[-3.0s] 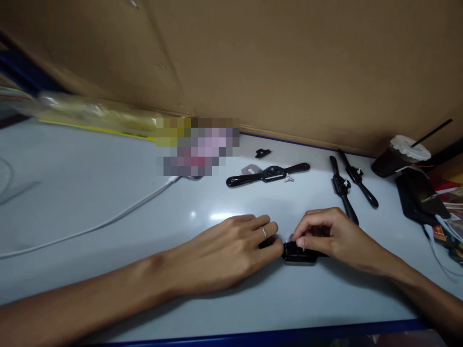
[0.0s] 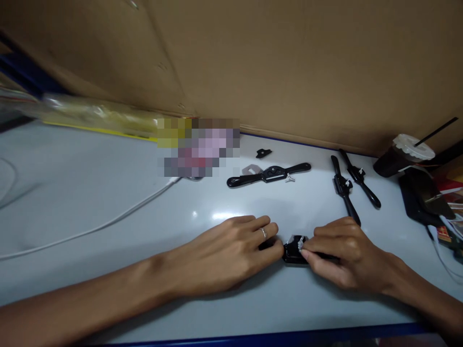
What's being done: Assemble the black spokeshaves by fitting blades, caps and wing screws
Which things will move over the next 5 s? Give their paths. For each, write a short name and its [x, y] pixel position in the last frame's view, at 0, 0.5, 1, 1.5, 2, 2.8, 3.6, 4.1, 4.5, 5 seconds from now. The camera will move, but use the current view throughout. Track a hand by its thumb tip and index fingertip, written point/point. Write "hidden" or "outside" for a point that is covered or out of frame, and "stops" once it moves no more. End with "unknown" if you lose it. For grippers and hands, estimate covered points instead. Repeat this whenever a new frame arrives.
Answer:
left hand: [271, 247]/[273, 252] [270, 248]/[272, 253] [276, 250]/[290, 236] [276, 249]/[288, 238] [274, 248]/[283, 244] [268, 248]/[278, 247] [277, 248]/[289, 235] [275, 248]/[283, 241] [271, 248]/[282, 244] [267, 248]/[279, 244]
right hand: [305, 245]/[309, 264] [311, 234]/[306, 238] [319, 252]/[303, 245] [318, 251]/[307, 250] [323, 248]/[320, 257] [321, 248]/[306, 245] [321, 249]/[306, 245] [323, 248]/[315, 250] [324, 247]/[318, 254] [323, 248]/[320, 256]

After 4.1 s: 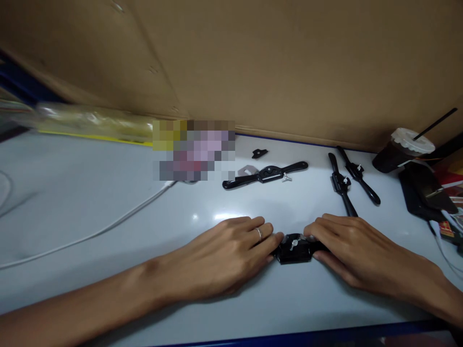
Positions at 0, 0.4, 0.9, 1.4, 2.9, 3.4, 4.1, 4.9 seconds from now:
right hand: [322, 248]/[314, 250] [323, 247]/[317, 254] [322, 248]/[318, 255] [323, 248]/[312, 248] [346, 257]/[299, 253] [342, 252]/[303, 251] [345, 257]/[294, 242] [340, 252]/[301, 250]

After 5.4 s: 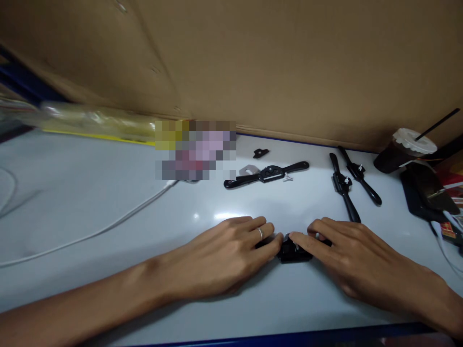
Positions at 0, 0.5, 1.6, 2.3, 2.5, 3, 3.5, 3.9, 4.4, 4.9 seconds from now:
black spokeshave with fitted blade: [296, 251] [296, 251] [298, 251] [325, 195] [328, 185] stops
black spokeshave body: [272, 173] [272, 173] [272, 173] [269, 183] [261, 205] [283, 239] [278, 225] [277, 225] [288, 245] [296, 267]
slotted steel blade: [250, 170] [250, 170] [250, 170] [250, 170] [250, 170] [250, 170] [250, 170] [263, 176] [291, 221] [294, 238]
silver wing screw: [297, 244] [297, 244] [300, 242] [330, 193] [333, 181] stops
left hand: [265, 247]/[277, 245] [265, 247]/[278, 245] [273, 245]/[283, 231] [261, 213]/[268, 204] [267, 233]/[270, 232] [257, 268]/[258, 286] [261, 216]/[274, 206] [265, 209]/[270, 183] [271, 255]/[299, 230] [271, 259]/[279, 256]
right hand: [346, 257]/[294, 243] [344, 251]/[295, 239] [340, 250]/[302, 244] [340, 210]/[336, 213] [340, 197]/[339, 198] [336, 198]/[339, 196] [332, 199]/[330, 194] [305, 264]/[289, 253] [323, 254]/[314, 262] [302, 243]/[304, 229]

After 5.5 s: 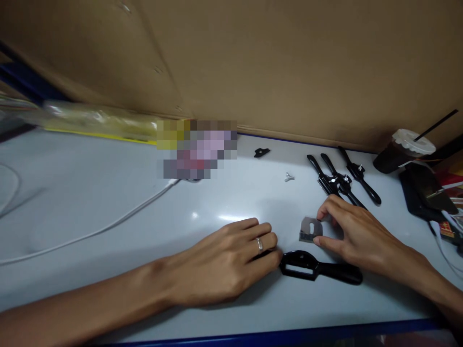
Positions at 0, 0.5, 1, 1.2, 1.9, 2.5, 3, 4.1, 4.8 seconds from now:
slotted steel blade: [310, 229] [309, 226] [299, 249] [303, 247] [300, 254] [294, 259] [292, 263] [303, 255] hidden
small black cap: [262, 152] [262, 152] [262, 152] [262, 152] [262, 152] [262, 152] hidden [307, 217] [298, 262]
silver wing screw: [289, 176] [289, 176] [289, 176] [289, 176] [289, 176] [287, 172] hidden [324, 242] [324, 242]
left hand: [275, 257]/[278, 258] [275, 255]/[276, 259] [274, 256]/[276, 261] [275, 256]/[276, 259] [275, 254]/[281, 254] [279, 268]/[272, 258] [279, 265]/[270, 259] [278, 256]/[283, 252] [276, 255]/[282, 255]
right hand: [319, 236]/[322, 226] [319, 232]/[317, 222] [307, 240]/[310, 252] [308, 236]/[316, 252] [303, 242]/[309, 254] [286, 174]/[285, 174] unknown

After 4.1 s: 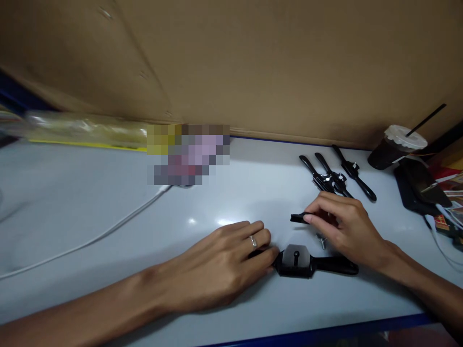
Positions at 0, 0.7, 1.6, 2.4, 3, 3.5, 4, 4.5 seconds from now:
small black cap: [301, 218] [292, 263] stops
silver wing screw: [323, 241] [323, 241] [323, 241] [318, 227] [290, 249] [288, 247] [290, 248] [291, 249]
right hand: [307, 215]/[309, 225] [299, 245]/[304, 257] [305, 256]/[291, 238] [321, 231]/[317, 236] [291, 248]/[290, 255] [293, 248]/[289, 259] [293, 246]/[291, 260] [297, 242]/[303, 261]

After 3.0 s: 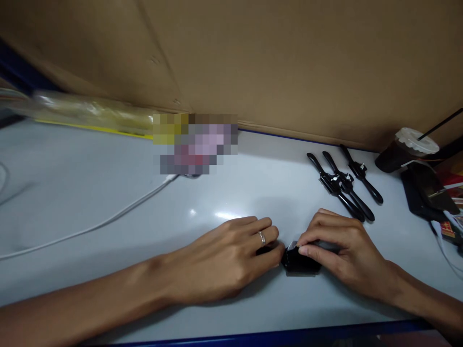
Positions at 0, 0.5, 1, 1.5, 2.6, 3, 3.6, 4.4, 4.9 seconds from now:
right hand: [298, 245]/[296, 252] [300, 246]/[296, 256] [299, 244]/[297, 257] [304, 240]/[309, 259] [304, 258]/[301, 273] [306, 247]/[312, 266] [307, 249]/[309, 264] [302, 237]/[293, 243] [309, 225]/[304, 238]

